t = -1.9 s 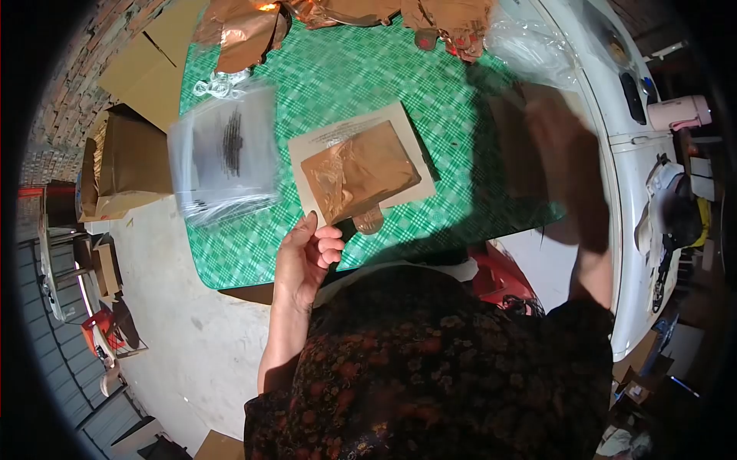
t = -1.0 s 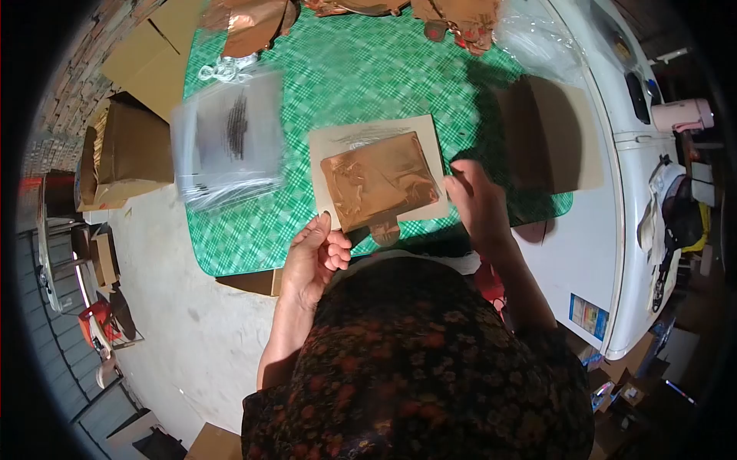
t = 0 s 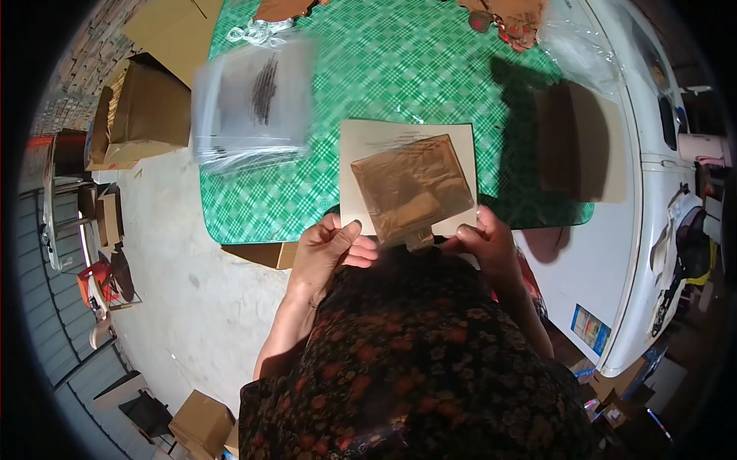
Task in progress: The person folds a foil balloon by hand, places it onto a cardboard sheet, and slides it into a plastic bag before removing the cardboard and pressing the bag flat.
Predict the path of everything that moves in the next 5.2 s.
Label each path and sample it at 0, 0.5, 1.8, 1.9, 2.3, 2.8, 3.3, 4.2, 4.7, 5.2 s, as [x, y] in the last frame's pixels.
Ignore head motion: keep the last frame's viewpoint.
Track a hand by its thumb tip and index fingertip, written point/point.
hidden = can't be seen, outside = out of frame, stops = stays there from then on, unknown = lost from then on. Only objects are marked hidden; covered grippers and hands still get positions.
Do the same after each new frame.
folded copper foil balloon: [411, 189] [418, 188] [403, 185] [404, 185] [407, 177] [407, 166] [420, 168] [427, 163] [430, 158] [434, 158]
cardboard sheet in clear plastic bag: [408, 179] [412, 174] [402, 169] [403, 170] [406, 171] [404, 169] [407, 171] [412, 164] stops
left hand: [354, 224]/[358, 226] [355, 224]/[359, 217] [350, 215]/[356, 239] [352, 215]/[357, 239] [359, 220]/[361, 244] [355, 218]/[359, 241] [402, 181]/[417, 153] [420, 167]/[433, 147] [419, 185]/[435, 160] [416, 205]/[439, 170]
right hand: [458, 226]/[451, 209] [467, 222]/[459, 234] [448, 226]/[479, 191] [431, 233]/[458, 193] [406, 221]/[416, 182] [419, 220]/[427, 194] [418, 239]/[412, 221] [399, 255]/[403, 217] [387, 240]/[413, 194] [411, 246]/[431, 204]

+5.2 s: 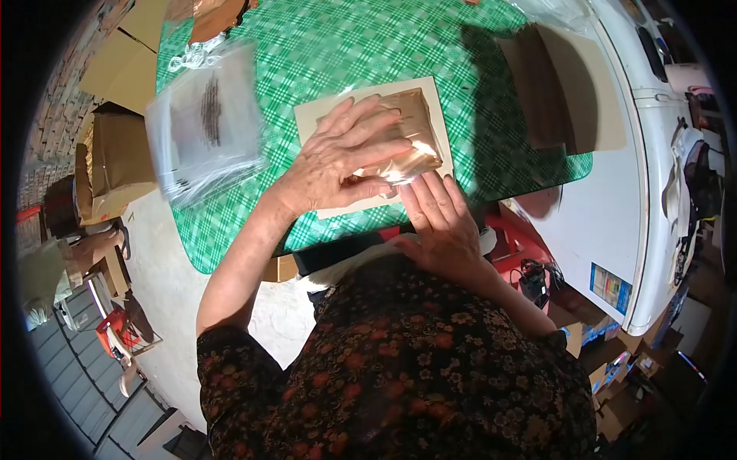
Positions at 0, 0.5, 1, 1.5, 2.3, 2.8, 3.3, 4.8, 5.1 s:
left hand: [389, 194]/[407, 149] [391, 187]/[406, 146] [388, 173]/[402, 147] [390, 178]/[405, 148] [391, 183]/[407, 148] [388, 176]/[403, 141] [388, 173]/[404, 144] [393, 183]/[403, 147] unknown
right hand: [394, 239]/[406, 188] [391, 244]/[387, 209] [361, 235]/[374, 182] [373, 246]/[380, 187] [402, 230]/[397, 205] [382, 244]/[386, 197] [380, 244]/[387, 189] [366, 236]/[379, 184] [376, 238]/[380, 187]

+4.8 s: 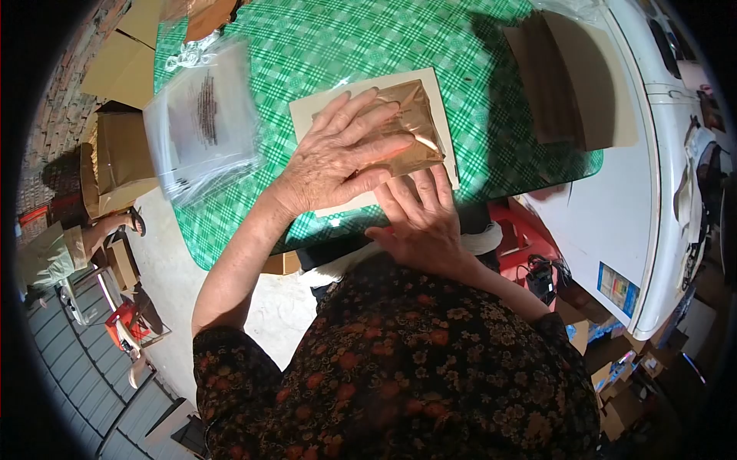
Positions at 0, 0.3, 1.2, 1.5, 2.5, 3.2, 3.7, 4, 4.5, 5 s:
folded copper foil balloon: [401, 129] [402, 128] [399, 129] [399, 129] [395, 132] [397, 131] [376, 131] stops
right hand: [365, 233]/[378, 181] [375, 236]/[379, 184] [392, 236]/[386, 193] [402, 225]/[396, 198] [379, 227]/[394, 177] [413, 218]/[413, 180] [414, 219]/[412, 182] [462, 192]/[459, 171] [454, 187]/[445, 166] [466, 216]/[457, 199]

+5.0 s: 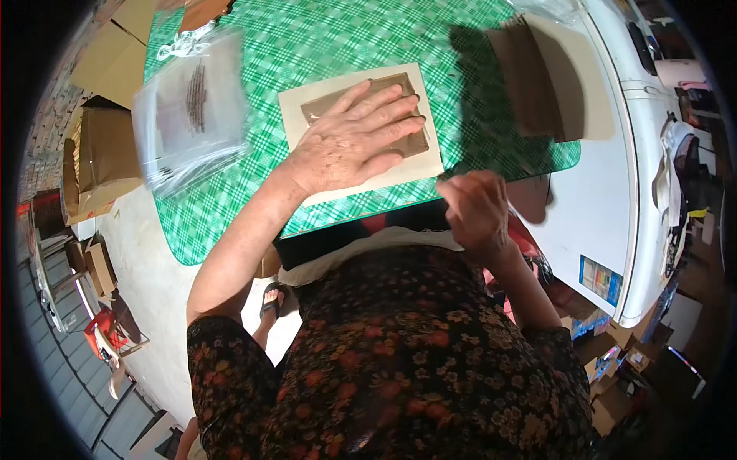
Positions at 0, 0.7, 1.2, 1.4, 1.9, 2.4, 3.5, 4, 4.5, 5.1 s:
folded copper foil balloon: [366, 121] [361, 107] [356, 97] [355, 93] [354, 98] [355, 106] [360, 135] [356, 131] [353, 125] [353, 122]
cardboard sheet in clear plastic bag: [362, 133] [357, 119] [353, 109] [352, 105] [351, 108] [352, 114] [354, 140] stops
right hand: [451, 204]/[442, 186] [454, 164]/[440, 148] [454, 159]/[451, 151] [448, 150]/[447, 145] [438, 173]/[442, 166] [509, 272]/[500, 248] [362, 228]/[349, 204] [349, 240]/[331, 198] [341, 244]/[328, 189] [369, 241]/[357, 204]

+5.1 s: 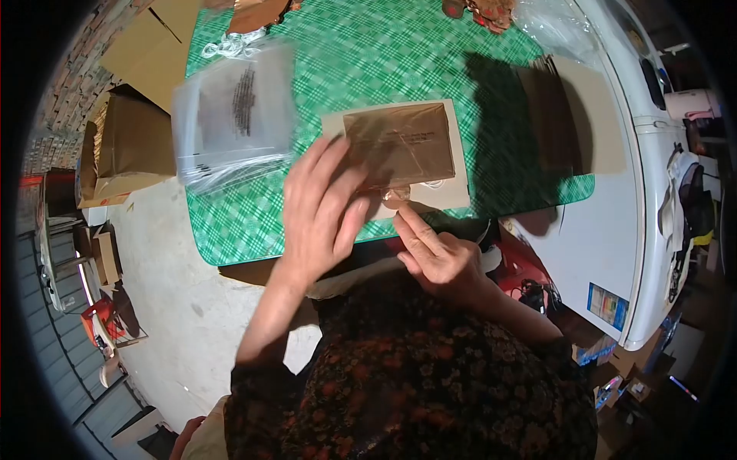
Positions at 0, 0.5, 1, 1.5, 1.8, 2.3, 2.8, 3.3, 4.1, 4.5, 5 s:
left hand: [359, 199]/[359, 166] [433, 153]/[437, 126] [429, 155]/[436, 126] [429, 161]/[438, 124] [431, 165]/[435, 125] [431, 162]/[434, 124] [433, 168]/[436, 125] [435, 170]/[435, 125] [430, 155]/[432, 125] [430, 159]/[433, 124] [434, 172]/[436, 124]
right hand: [404, 258]/[399, 221] [393, 252]/[403, 206] [388, 227]/[411, 176] [405, 228]/[425, 177] [423, 240]/[442, 192] [403, 235]/[426, 183] [394, 234]/[417, 179] [408, 245]/[415, 201] [380, 247]/[405, 189] [375, 225]/[399, 172] [388, 224]/[407, 181]

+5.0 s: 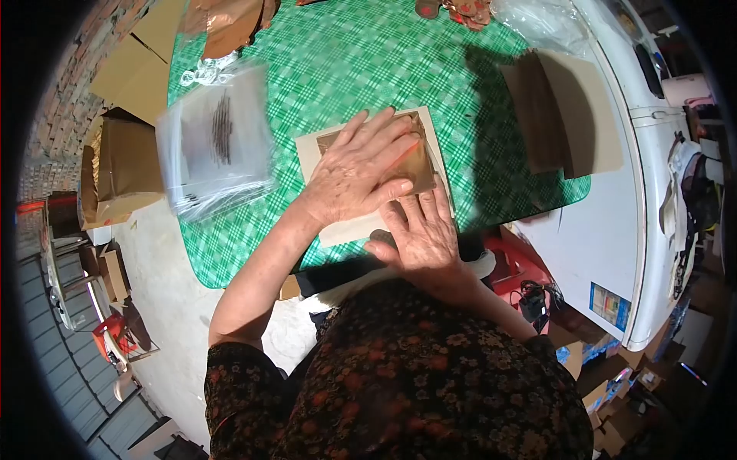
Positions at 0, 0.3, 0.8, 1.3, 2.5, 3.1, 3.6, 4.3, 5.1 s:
left hand: [411, 189]/[413, 137] [412, 190]/[419, 143] [412, 191]/[420, 143] [406, 189]/[406, 156] [399, 189]/[401, 177] [399, 190]/[403, 175] [405, 188]/[414, 167] stops
right hand: [368, 245]/[386, 200] [367, 249]/[387, 200] [367, 251]/[383, 202] [365, 253]/[377, 198] [385, 261]/[388, 216] [352, 259]/[358, 208] [347, 256]/[356, 208] [396, 294]/[390, 268] [405, 257]/[384, 217]

